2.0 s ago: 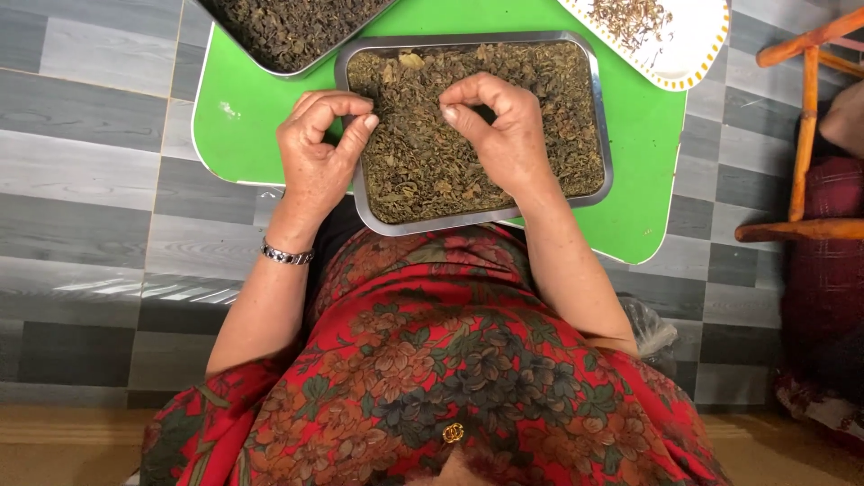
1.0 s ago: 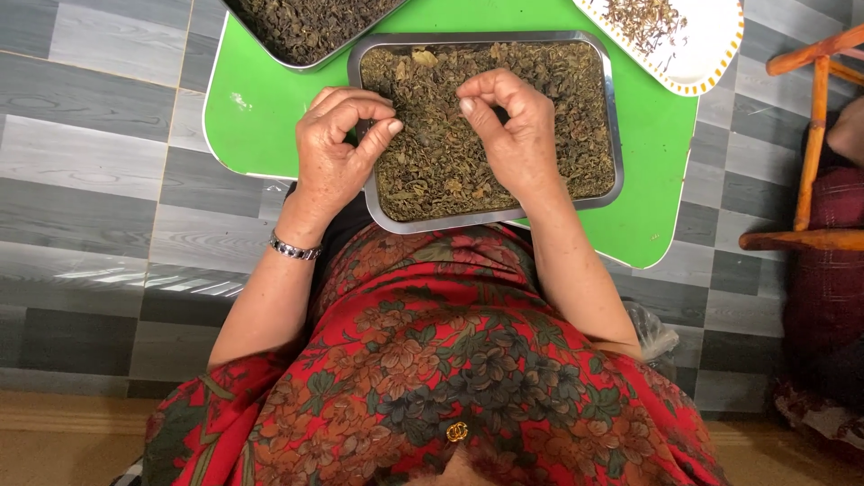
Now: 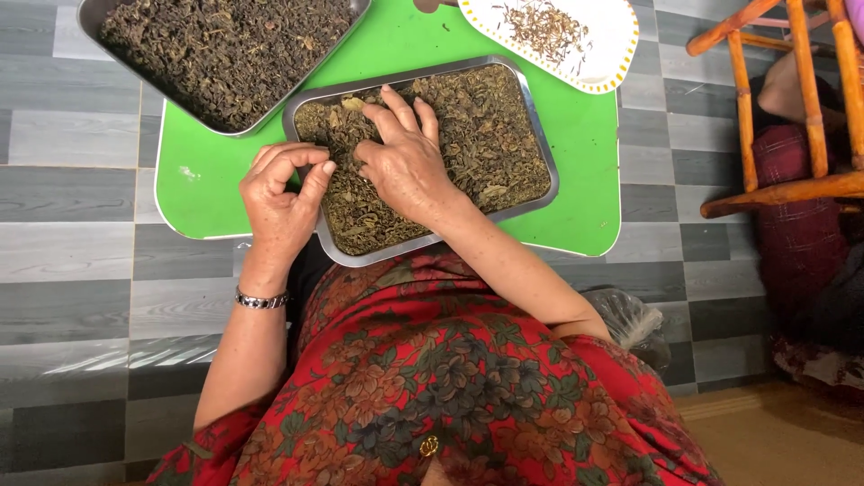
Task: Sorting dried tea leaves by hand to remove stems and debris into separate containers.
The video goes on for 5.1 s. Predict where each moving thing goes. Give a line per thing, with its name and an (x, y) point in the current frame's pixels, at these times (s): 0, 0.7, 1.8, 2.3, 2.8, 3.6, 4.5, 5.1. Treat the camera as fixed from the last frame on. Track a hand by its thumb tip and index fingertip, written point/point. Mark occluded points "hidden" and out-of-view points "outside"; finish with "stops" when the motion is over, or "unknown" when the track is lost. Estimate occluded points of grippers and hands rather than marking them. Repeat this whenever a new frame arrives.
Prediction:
left hand: (332, 159)/(326, 158) (331, 158)/(326, 157) (335, 161)/(332, 153) (340, 158)/(340, 154) (344, 165)/(341, 155) (354, 168)/(346, 158) (354, 167)/(346, 164) (338, 163)/(334, 161)
right hand: (365, 170)/(369, 168) (358, 147)/(360, 151) (358, 153)/(355, 151) (359, 151)/(354, 150) (359, 150)/(354, 148) (353, 159)/(342, 149) (350, 158)/(339, 149) (346, 159)/(344, 160)

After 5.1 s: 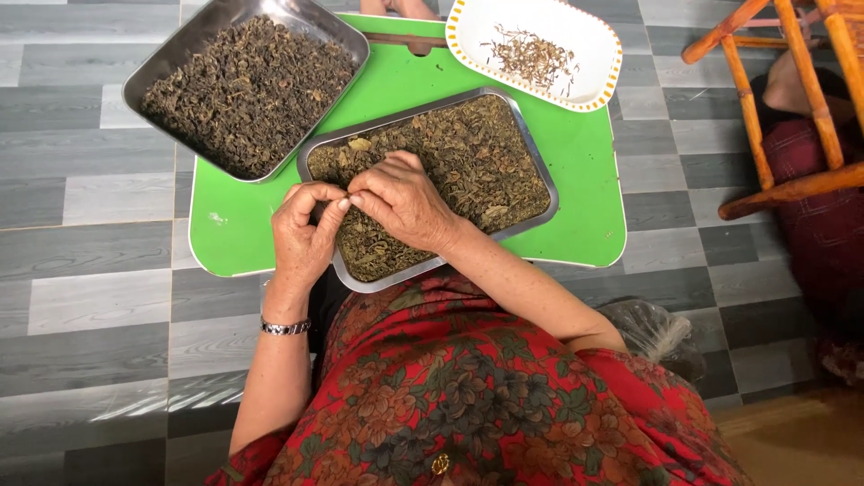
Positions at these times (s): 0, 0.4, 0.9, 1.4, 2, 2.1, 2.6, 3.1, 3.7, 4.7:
left hand: (346, 199)/(343, 198) (350, 201)/(344, 199) (356, 202)/(350, 202) (353, 202)/(348, 202) (351, 202)/(346, 203) (351, 201)/(346, 203) (349, 201)/(339, 202) (321, 200)/(324, 193) (321, 200)/(322, 190) (325, 202)/(332, 195)
right hand: (353, 195)/(352, 196) (351, 201)/(358, 205) (351, 200)/(358, 206) (357, 196)/(367, 208) (360, 196)/(362, 204) (360, 197)/(362, 204) (361, 195)/(366, 199) (368, 184)/(382, 188) (384, 184)/(385, 192) (374, 186)/(376, 179)

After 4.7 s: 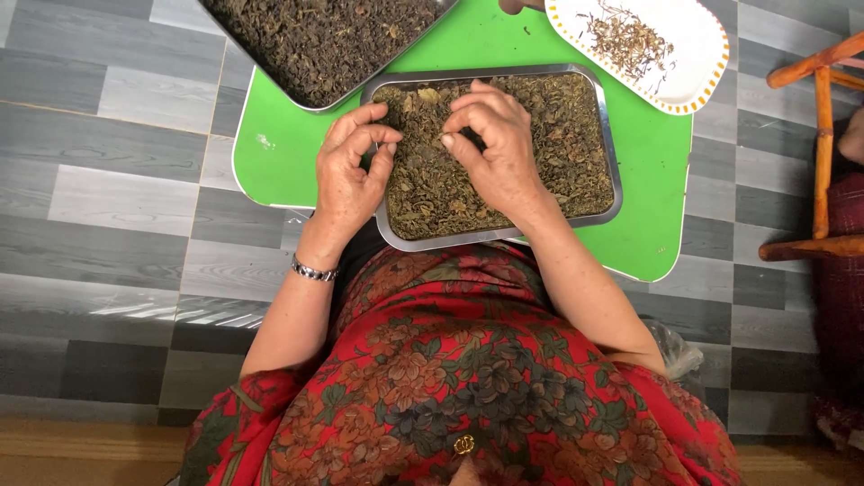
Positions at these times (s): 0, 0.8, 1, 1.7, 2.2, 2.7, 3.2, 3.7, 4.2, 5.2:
small dried tea leaf piece: hidden (440, 131) (438, 134) (446, 140) (456, 144) hidden hidden hidden hidden hidden
left hand: (388, 142)/(398, 135) (441, 137)/(445, 121) (434, 134)/(442, 121) (442, 145)/(447, 142) (447, 148)/(449, 153) (380, 118)/(374, 118) (404, 155)/(390, 133) (399, 139)/(403, 148) (422, 134)/(417, 132) (366, 127)/(369, 119)
right hand: (443, 136)/(447, 129) (459, 131)/(448, 132) (460, 131)/(448, 134) (451, 143)/(454, 139) (461, 143)/(456, 138) (470, 153)/(472, 145) (467, 174)/(473, 159) (468, 174)/(471, 164) (469, 168)/(471, 158) (408, 135)/(417, 136)

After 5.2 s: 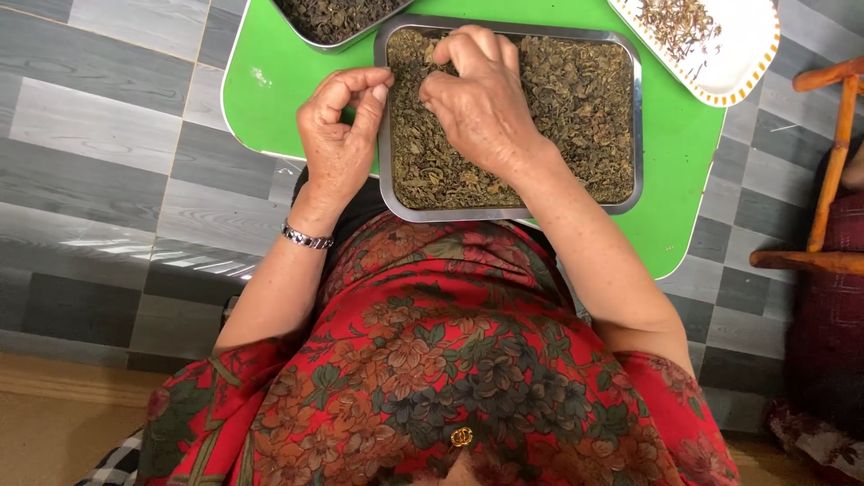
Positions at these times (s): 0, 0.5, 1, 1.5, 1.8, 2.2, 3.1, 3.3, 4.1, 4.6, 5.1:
left hand: (381, 85)/(386, 75) (380, 86)/(385, 76) (380, 89)/(387, 80) (449, 125)/(445, 100) (466, 132)/(469, 106) (467, 121)/(476, 111) unknown
right hand: (425, 99)/(435, 102) (424, 90)/(440, 106) (415, 87)/(429, 100) (461, 113)/(460, 111) (466, 126)/(460, 124) (480, 129)/(467, 119) (496, 153)/(495, 137) (494, 155)/(497, 139) (493, 157)/(495, 142) (486, 135)/(480, 127) (443, 102)/(441, 113)

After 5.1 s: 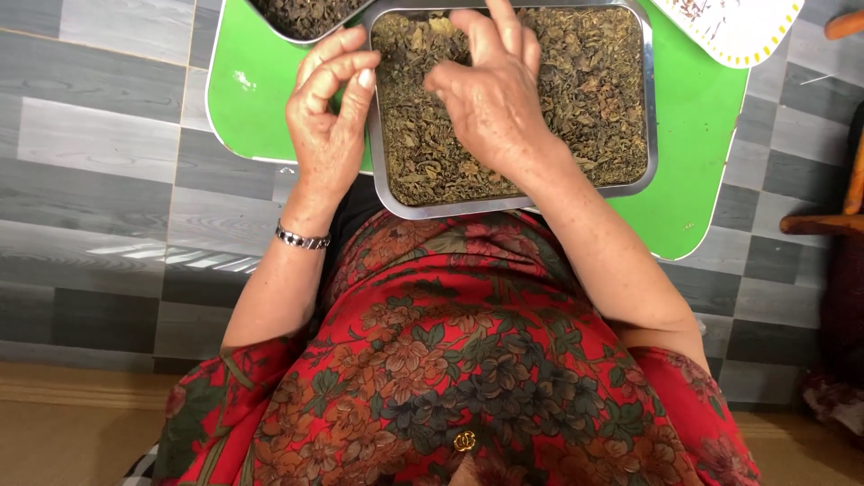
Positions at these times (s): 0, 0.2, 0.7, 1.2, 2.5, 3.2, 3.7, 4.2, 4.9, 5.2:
left hand: (370, 72)/(376, 56) (365, 71)/(372, 56) (364, 77)/(370, 59) (366, 80)/(372, 62) (408, 66)/(409, 51) (445, 96)/(449, 92) (434, 98)/(430, 77) (428, 94)/(426, 83) (445, 90)/(446, 93) (448, 90)/(447, 93)
right hand: (434, 89)/(433, 101) (421, 83)/(427, 96) (419, 67)/(424, 83) (406, 60)/(422, 79) (478, 96)/(468, 85) (517, 127)/(515, 121) (539, 153)/(541, 140) (602, 144)/(600, 139) (616, 148)/(611, 145) (615, 148)/(610, 145)

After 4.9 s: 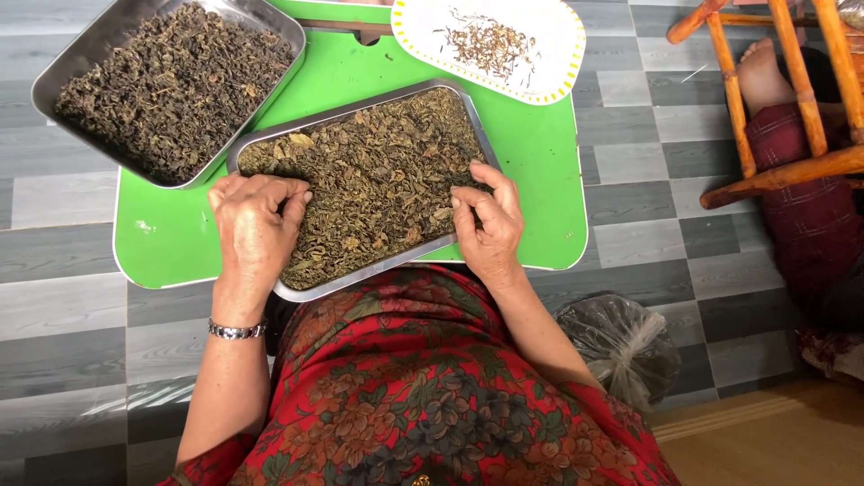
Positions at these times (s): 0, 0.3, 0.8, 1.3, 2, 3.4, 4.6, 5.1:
left hand: (304, 190)/(305, 193) (307, 190)/(307, 192) (319, 184)/(313, 181) (338, 191)/(333, 185) (323, 185)/(328, 191) (216, 195)/(226, 186) (265, 196)/(256, 178) (299, 189)/(298, 182)
right hand: (459, 195)/(452, 194) (459, 195)/(452, 194) (457, 196)/(451, 195) (457, 196)/(451, 195) (445, 198)/(442, 194) (282, 187)/(291, 194) (289, 183)/(293, 177) (310, 187)/(308, 186)

